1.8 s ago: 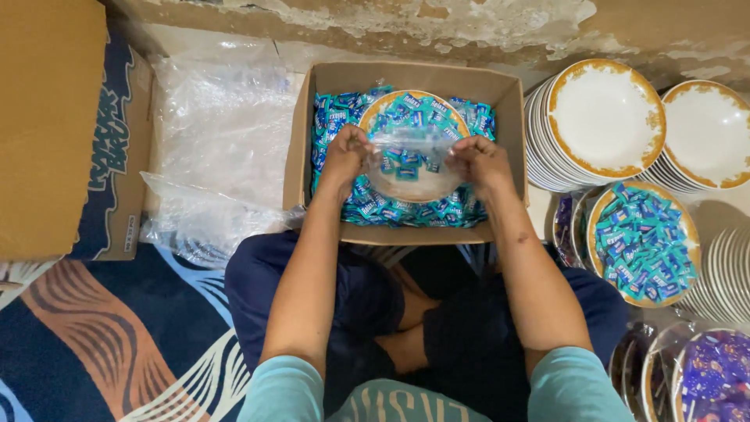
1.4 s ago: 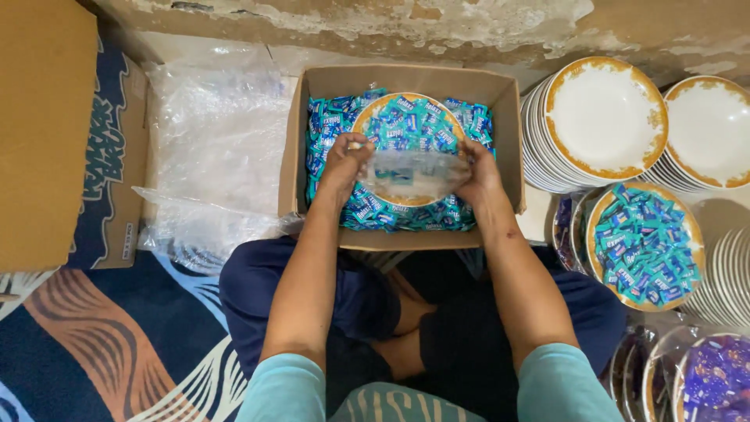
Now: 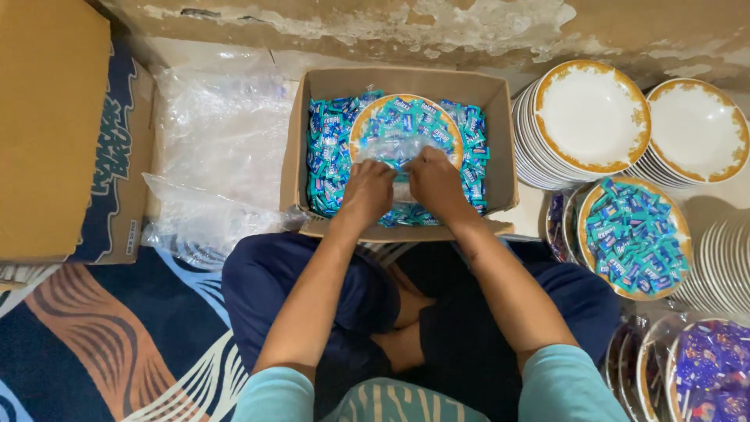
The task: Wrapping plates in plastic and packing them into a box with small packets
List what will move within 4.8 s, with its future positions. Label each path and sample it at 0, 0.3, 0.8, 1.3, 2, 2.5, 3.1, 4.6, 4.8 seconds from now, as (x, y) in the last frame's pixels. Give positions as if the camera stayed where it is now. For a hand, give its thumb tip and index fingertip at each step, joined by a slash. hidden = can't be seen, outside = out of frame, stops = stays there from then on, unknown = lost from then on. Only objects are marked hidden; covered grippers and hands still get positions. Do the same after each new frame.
blue and teal candy packet: hidden hidden hidden hidden hidden hidden (356, 196) (380, 174) hidden
blue and teal candy packet: hidden hidden hidden hidden hidden hidden (439, 207) (431, 192) hidden
left hand: (390, 185)/(397, 178) (385, 170)/(395, 150) (384, 181)/(389, 155) (362, 178)/(360, 183) (372, 197)/(380, 191) (355, 198)/(363, 196) (354, 205)/(357, 198) (379, 188)/(380, 164) (369, 183)/(380, 177)
right hand: (412, 172)/(407, 169) (402, 155)/(391, 140) (410, 169)/(392, 146) (440, 219)/(431, 206) (441, 206)/(438, 203) (441, 217)/(429, 211) (444, 217)/(436, 215) (441, 181)/(435, 175) (448, 185)/(440, 180)

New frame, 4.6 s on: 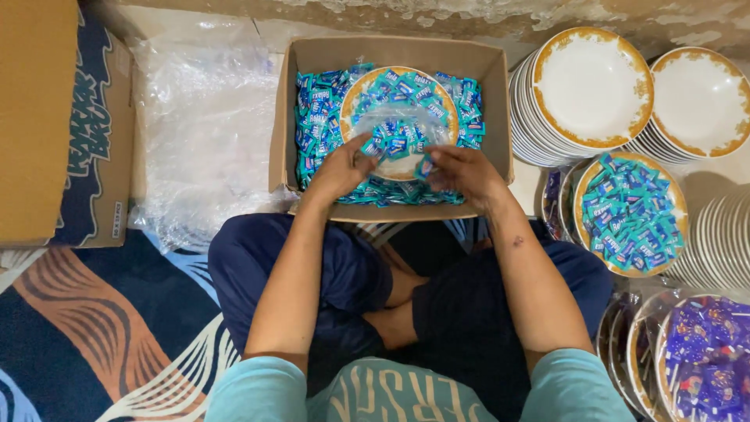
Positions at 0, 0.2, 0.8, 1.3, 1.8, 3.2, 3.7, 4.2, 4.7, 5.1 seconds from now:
left hand: (370, 164)/(371, 139) (360, 159)/(371, 152) (364, 194)/(371, 188) (352, 133)/(357, 120) (333, 129)/(337, 99) (357, 137)/(363, 130) (348, 185)/(354, 177) (363, 163)/(365, 155) (346, 178)/(354, 168) (351, 182)/(359, 176)
right hand: (434, 157)/(429, 150) (442, 160)/(433, 155) (423, 204)/(417, 200) (451, 144)/(449, 128) (459, 140)/(454, 109) (458, 148)/(450, 141) (440, 191)/(436, 190) (448, 179)/(442, 169) (440, 198)/(429, 185) (443, 194)/(436, 192)

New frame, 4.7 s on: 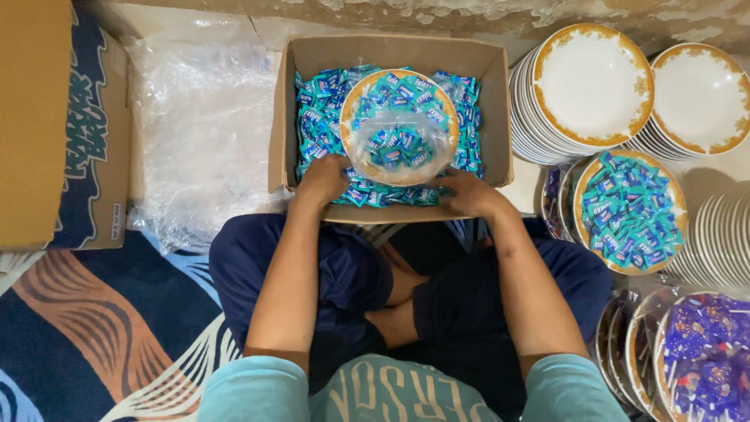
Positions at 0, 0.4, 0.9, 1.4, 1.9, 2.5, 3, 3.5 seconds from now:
left hand: (345, 177)/(353, 167) (350, 181)/(358, 175) (349, 173)/(356, 171) (351, 177)/(363, 174) (350, 148)/(371, 133) (352, 182)/(352, 176) (341, 184)/(348, 182) (329, 176)/(342, 159)
right hand: (439, 197)/(428, 184) (443, 193)/(435, 191) (432, 205)/(427, 194) (438, 203)/(443, 197) (450, 152)/(448, 138) (439, 195)/(438, 181) (447, 178)/(446, 173) (447, 198)/(438, 186)

